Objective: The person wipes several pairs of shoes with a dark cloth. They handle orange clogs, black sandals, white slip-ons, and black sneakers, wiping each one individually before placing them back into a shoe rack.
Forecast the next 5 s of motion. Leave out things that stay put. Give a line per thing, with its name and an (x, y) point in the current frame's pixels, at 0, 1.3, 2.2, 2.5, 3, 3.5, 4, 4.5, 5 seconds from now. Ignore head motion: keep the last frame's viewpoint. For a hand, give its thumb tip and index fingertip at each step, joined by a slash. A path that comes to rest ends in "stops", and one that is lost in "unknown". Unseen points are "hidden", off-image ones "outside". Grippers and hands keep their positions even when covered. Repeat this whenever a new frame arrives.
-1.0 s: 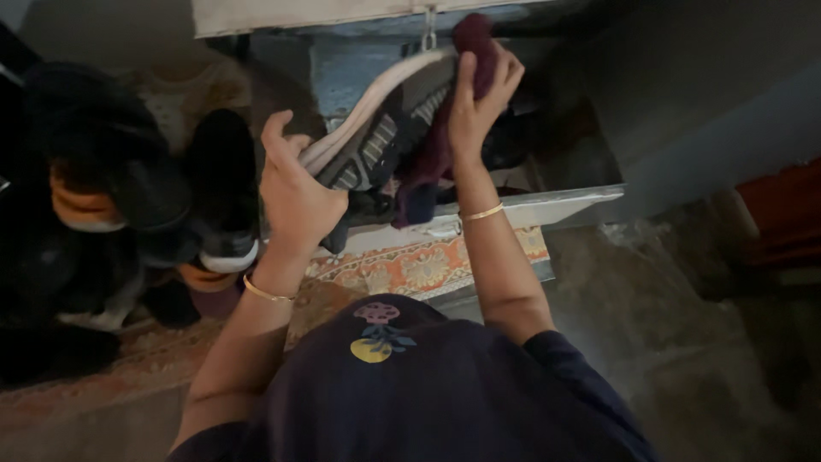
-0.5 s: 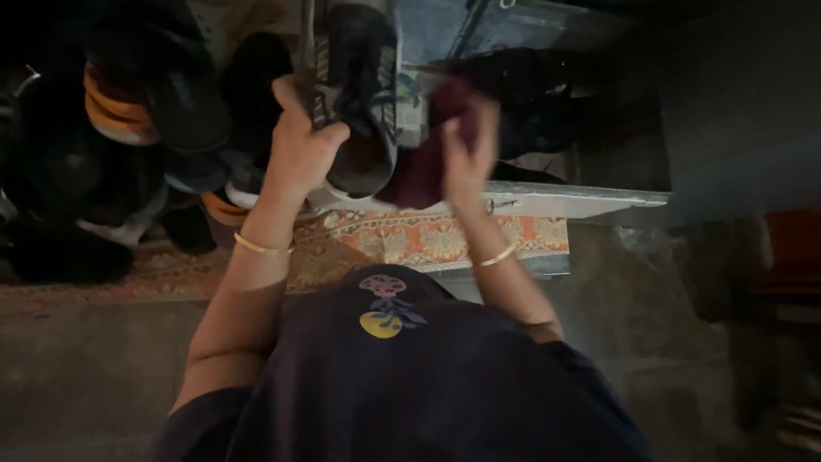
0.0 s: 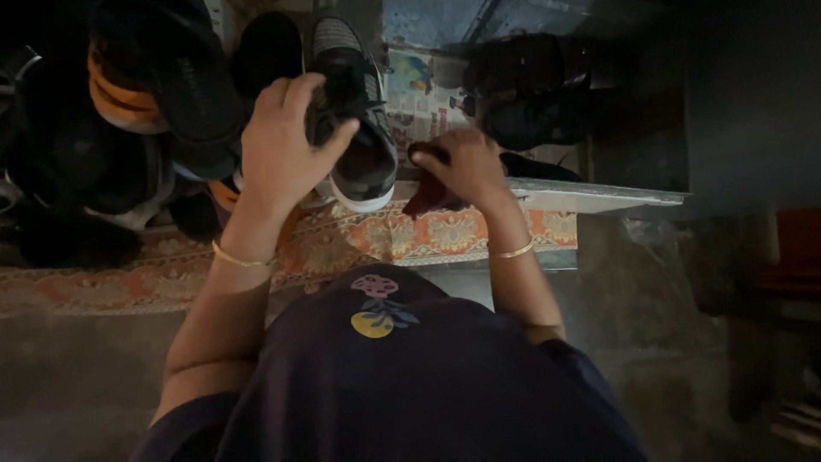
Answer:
black sneaker with white sole: (354, 118) (335, 131) (338, 130) (338, 131) (345, 126) (357, 126) (359, 125) (364, 140) (352, 128)
dark maroon cloth: (434, 184) (423, 210) stops
left hand: (347, 126)/(318, 88) (287, 91)/(297, 96) (340, 130)/(332, 106) (352, 94)/(325, 106) (292, 39)/(299, 45) (354, 70)/(350, 90) (330, 39)/(340, 54) outside/(372, 17) (362, 110)/(360, 72)
right hand: (416, 156)/(433, 134) (339, 128)/(342, 109) (394, 84)/(391, 66) (346, 148)/(365, 130) (378, 130)/(382, 126) (380, 63)/(390, 68) (364, 83)/(360, 99) (345, 102)/(347, 102) (355, 84)/(352, 100)

